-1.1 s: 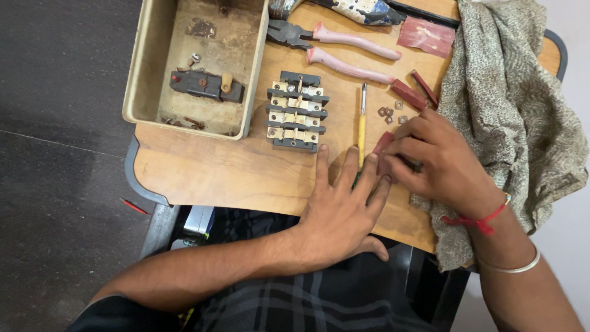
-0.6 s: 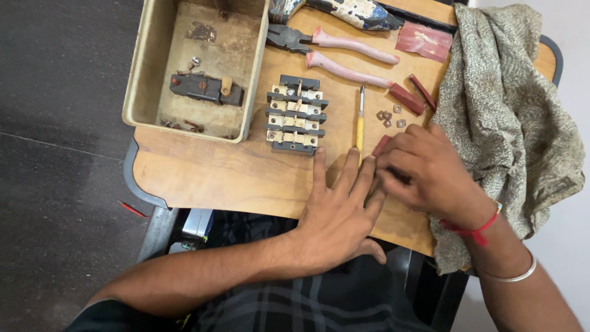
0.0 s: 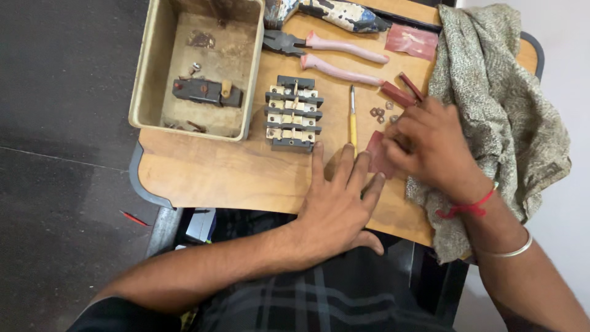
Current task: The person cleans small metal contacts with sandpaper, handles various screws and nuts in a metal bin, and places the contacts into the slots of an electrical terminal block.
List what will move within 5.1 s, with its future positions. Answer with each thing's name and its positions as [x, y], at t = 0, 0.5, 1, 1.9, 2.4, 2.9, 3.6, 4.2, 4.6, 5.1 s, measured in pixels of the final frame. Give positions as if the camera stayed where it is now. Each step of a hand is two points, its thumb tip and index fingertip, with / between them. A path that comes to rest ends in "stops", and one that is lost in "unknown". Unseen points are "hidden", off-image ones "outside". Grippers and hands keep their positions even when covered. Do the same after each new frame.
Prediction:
small metal contact: [384, 145] [376, 156] [374, 162] [383, 147] [386, 146] [383, 157] [390, 144] [375, 164] stops
left hand: [380, 254]/[377, 176] [380, 257]/[379, 177] [378, 255]/[377, 175] [377, 255]/[380, 178] [374, 256]/[379, 179] [375, 255]/[380, 180] [373, 255]/[379, 181] stops
right hand: [386, 151]/[390, 148] [385, 153]/[389, 147] [384, 160]/[385, 159] [386, 151]/[390, 147] [389, 154]/[392, 152] [389, 154]/[391, 148] [390, 162]/[391, 156] [380, 174]/[384, 165] [390, 159]/[392, 154] [385, 167]/[385, 163]

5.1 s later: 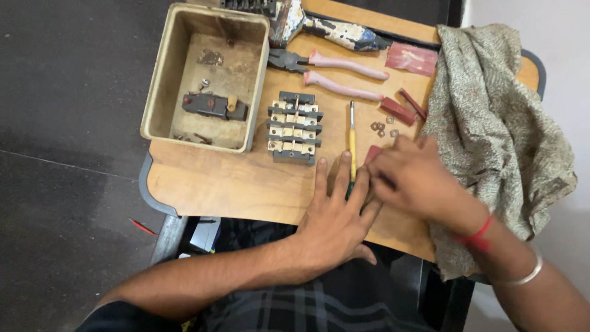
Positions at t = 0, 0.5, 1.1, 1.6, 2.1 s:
right hand: [385, 174]/[386, 169] [384, 177]/[384, 168] [393, 179]/[384, 166] [392, 178]/[385, 162] [398, 184]/[378, 175]

